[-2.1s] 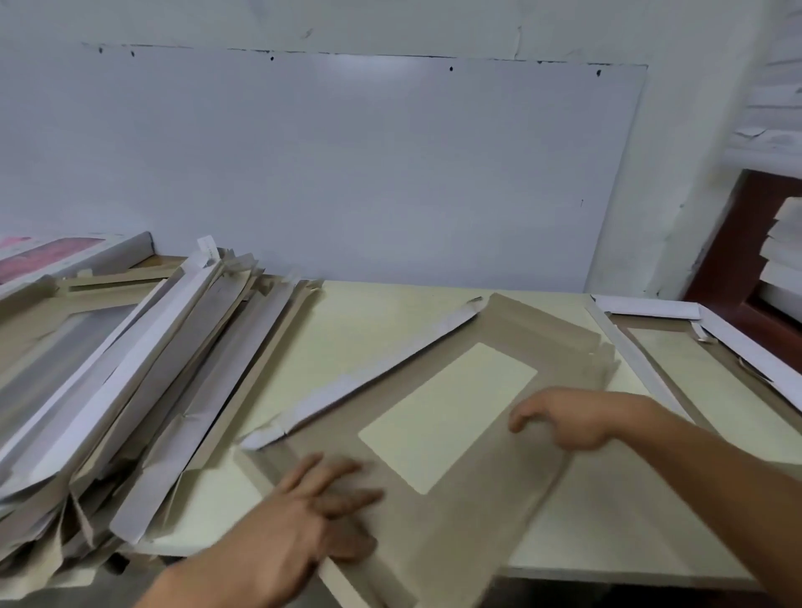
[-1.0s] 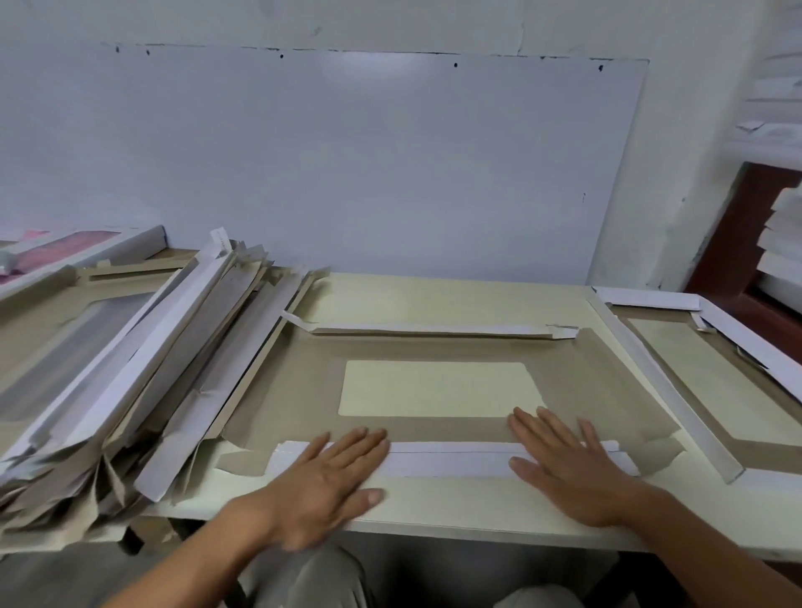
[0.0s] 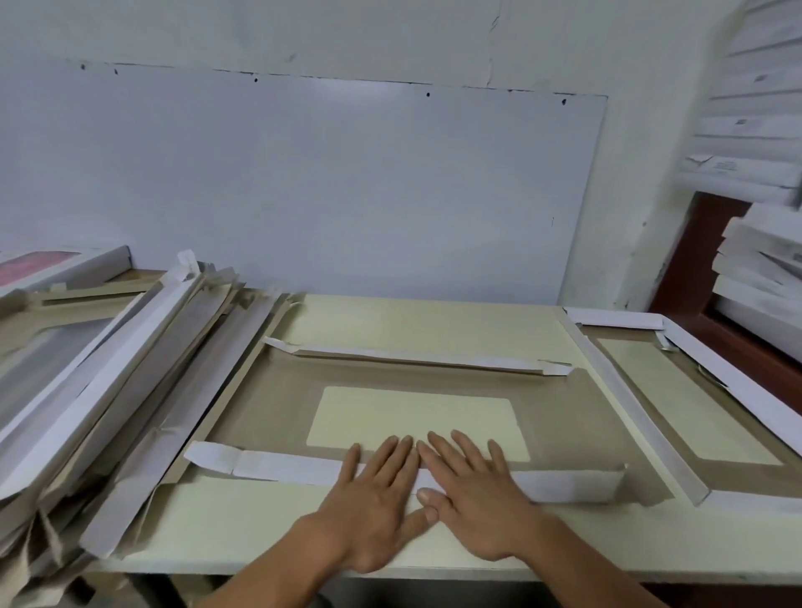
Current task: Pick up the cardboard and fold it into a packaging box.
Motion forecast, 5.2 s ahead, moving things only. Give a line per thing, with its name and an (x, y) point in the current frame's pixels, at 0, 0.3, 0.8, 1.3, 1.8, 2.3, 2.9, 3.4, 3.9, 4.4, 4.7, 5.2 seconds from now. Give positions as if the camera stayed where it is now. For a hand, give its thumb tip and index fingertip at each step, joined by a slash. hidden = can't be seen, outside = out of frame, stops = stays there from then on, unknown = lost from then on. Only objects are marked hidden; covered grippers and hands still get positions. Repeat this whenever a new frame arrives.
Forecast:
windowed cardboard box lid: (420, 421) (414, 421) (431, 427) (431, 395) (421, 397) (424, 397) (416, 391) (415, 389) (410, 418) (395, 412) (431, 393) (452, 391)
left hand: (437, 509)/(421, 443) (373, 513)/(362, 438) (360, 497)/(340, 412) (413, 598)/(408, 605) (364, 507)/(366, 481) (386, 545)/(375, 535) (374, 497)/(374, 477) (420, 540)/(383, 470) (321, 532)/(345, 524) (364, 480)/(388, 453) unknown
right hand: (426, 487)/(419, 439) (492, 480)/(493, 429) (514, 512)/(541, 521) (365, 451)/(382, 468) (478, 490)/(462, 483) (454, 533)/(451, 473) (457, 481)/(432, 457) (420, 499)/(432, 451) (541, 418)/(497, 407) (437, 495)/(463, 488) (376, 438)/(386, 430) (426, 507)/(428, 491)

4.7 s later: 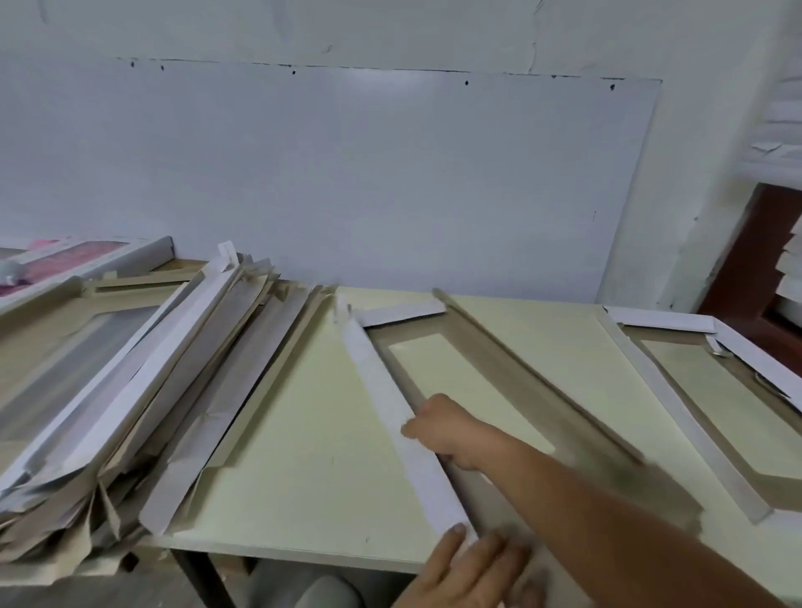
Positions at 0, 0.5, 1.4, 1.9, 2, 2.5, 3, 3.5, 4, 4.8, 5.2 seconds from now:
windowed cardboard box lid: (466, 391) (491, 390) (495, 394) (486, 396) (483, 393) (482, 392) (484, 393) stops
right hand: (409, 433)/(420, 426) (464, 508)/(464, 490) (526, 539)/(538, 463) (535, 486)/(509, 456) (523, 500)/(490, 457) (528, 529)/(528, 459) (450, 522)/(446, 472) outside/(464, 591) (490, 555)/(497, 569) (608, 516)/(609, 518) (612, 506)/(605, 520)

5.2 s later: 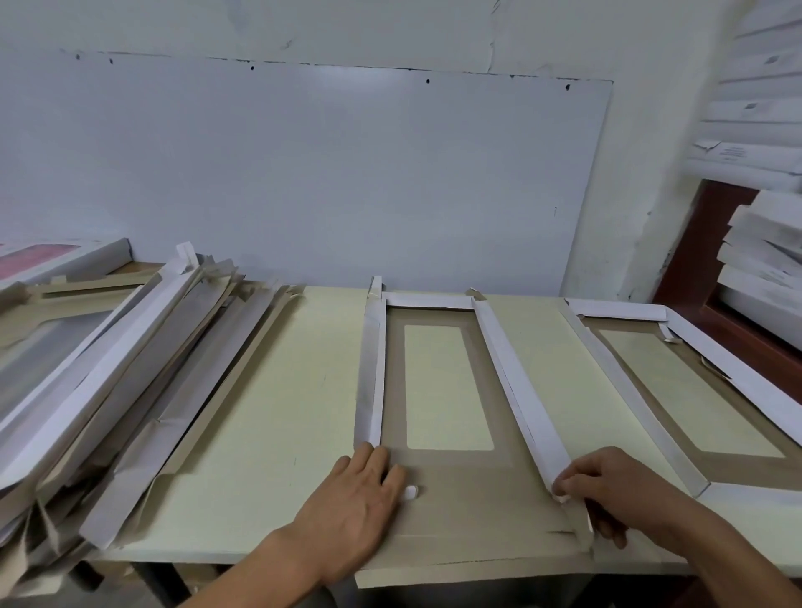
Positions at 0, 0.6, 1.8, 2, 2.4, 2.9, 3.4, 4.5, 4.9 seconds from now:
windowed cardboard box lid: (447, 390) (442, 389) (446, 392) (445, 392) (444, 392) (444, 391) (444, 390) (433, 433) (423, 427)
left hand: (409, 492)/(389, 504) (406, 492)/(390, 509) (391, 497)/(387, 496) (393, 480)/(377, 487) (371, 512)/(394, 494) (390, 492)/(392, 487) (386, 443)/(383, 465) (299, 522)/(317, 512) (286, 423)/(326, 402)
right hand: (567, 489)/(559, 502) (553, 468)/(544, 481) (552, 483)/(563, 487) (548, 482)/(541, 479) (537, 487)/(538, 486) (578, 537)/(524, 478) (528, 456)/(521, 450) (532, 513)/(499, 470) (447, 500)/(470, 496)

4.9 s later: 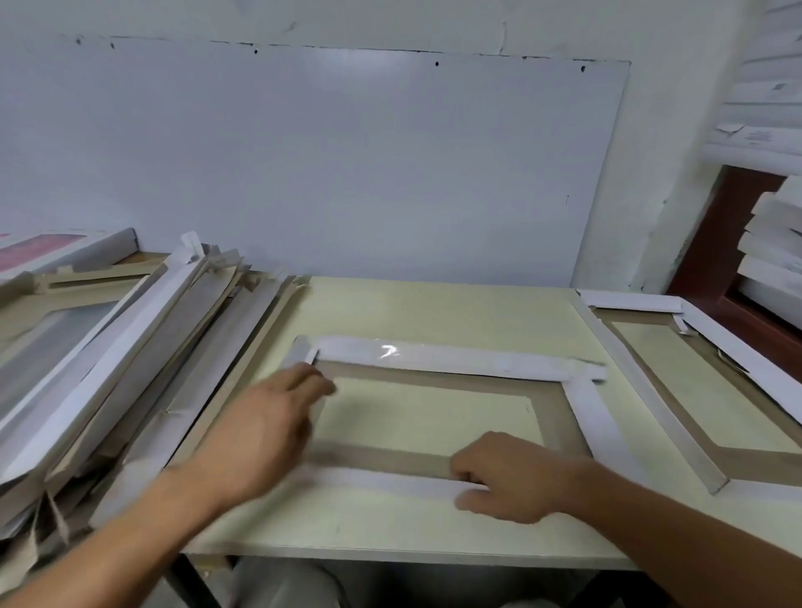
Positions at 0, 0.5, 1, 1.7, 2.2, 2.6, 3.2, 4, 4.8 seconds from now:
windowed cardboard box lid: (432, 420) (442, 372) (461, 379) (468, 388) (473, 393) (474, 395) (468, 389) stops
left hand: (294, 416)/(335, 394) (422, 513)/(437, 514) (383, 469)/(379, 476) (385, 454)/(397, 460) (413, 491)/(415, 487) (415, 516)/(423, 487) (430, 571)/(430, 476) (423, 493)/(417, 497) (409, 440)/(412, 443)
right hand: (457, 494)/(481, 491) (389, 393)/(399, 413) (468, 485)/(463, 461) (477, 548)/(467, 523) (515, 506)/(516, 521) (595, 538)/(567, 518) (577, 477)/(584, 504) (561, 507)/(556, 502) (527, 482)/(547, 497)

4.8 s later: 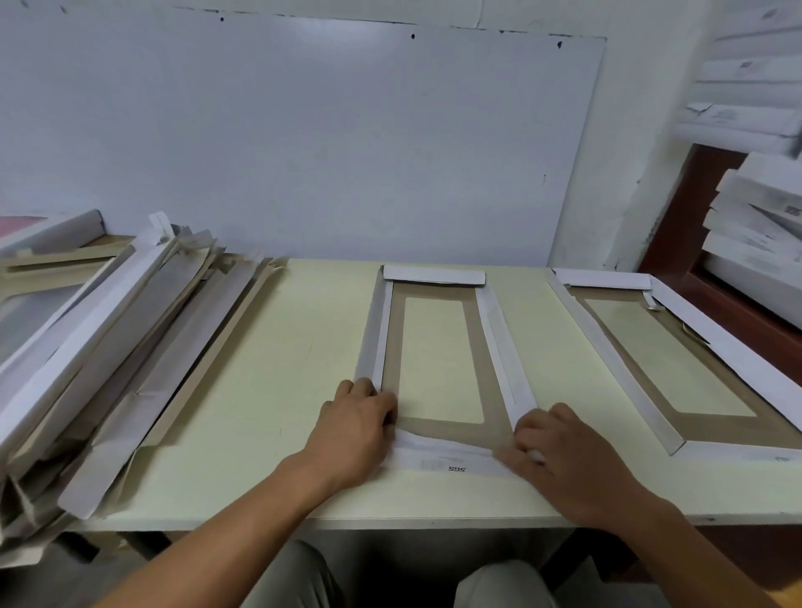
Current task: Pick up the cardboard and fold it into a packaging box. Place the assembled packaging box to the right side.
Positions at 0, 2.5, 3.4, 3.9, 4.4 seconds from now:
windowed cardboard box lid: (440, 360) (658, 342) stops
windowed cardboard box blank: (50, 332) outside hidden hidden hidden
left hand: (385, 414)/(388, 417) (74, 276)/(24, 278) unknown
right hand: (497, 449)/(517, 463) (554, 374)/(516, 365) unknown

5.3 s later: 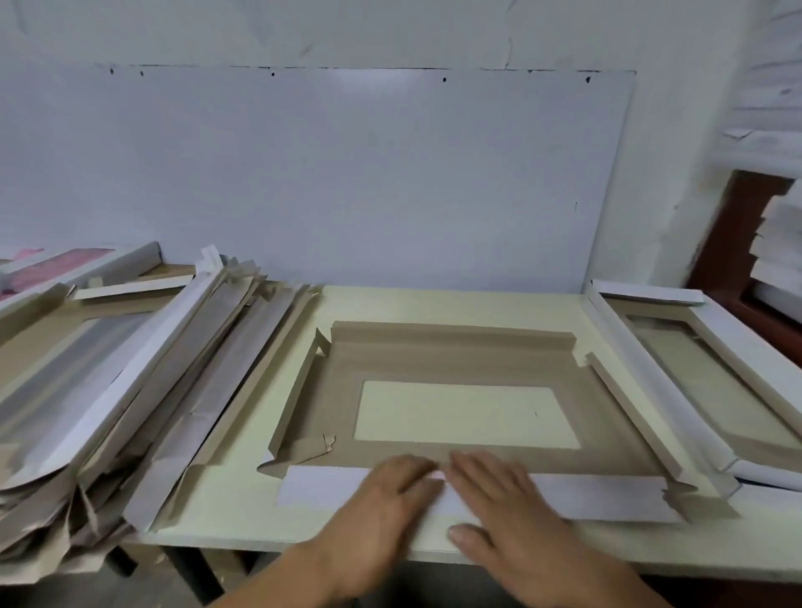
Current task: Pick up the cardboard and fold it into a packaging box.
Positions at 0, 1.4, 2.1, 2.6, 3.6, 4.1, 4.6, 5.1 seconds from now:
left hand: (424, 508)/(442, 474) (380, 522)/(365, 439) unknown
right hand: (451, 515)/(447, 467) (558, 474)/(564, 423) (423, 482)/(438, 486) (471, 424)/(433, 428) (502, 457)/(501, 456) (495, 503)/(493, 473) (476, 453)/(455, 435) (562, 466)/(563, 423)

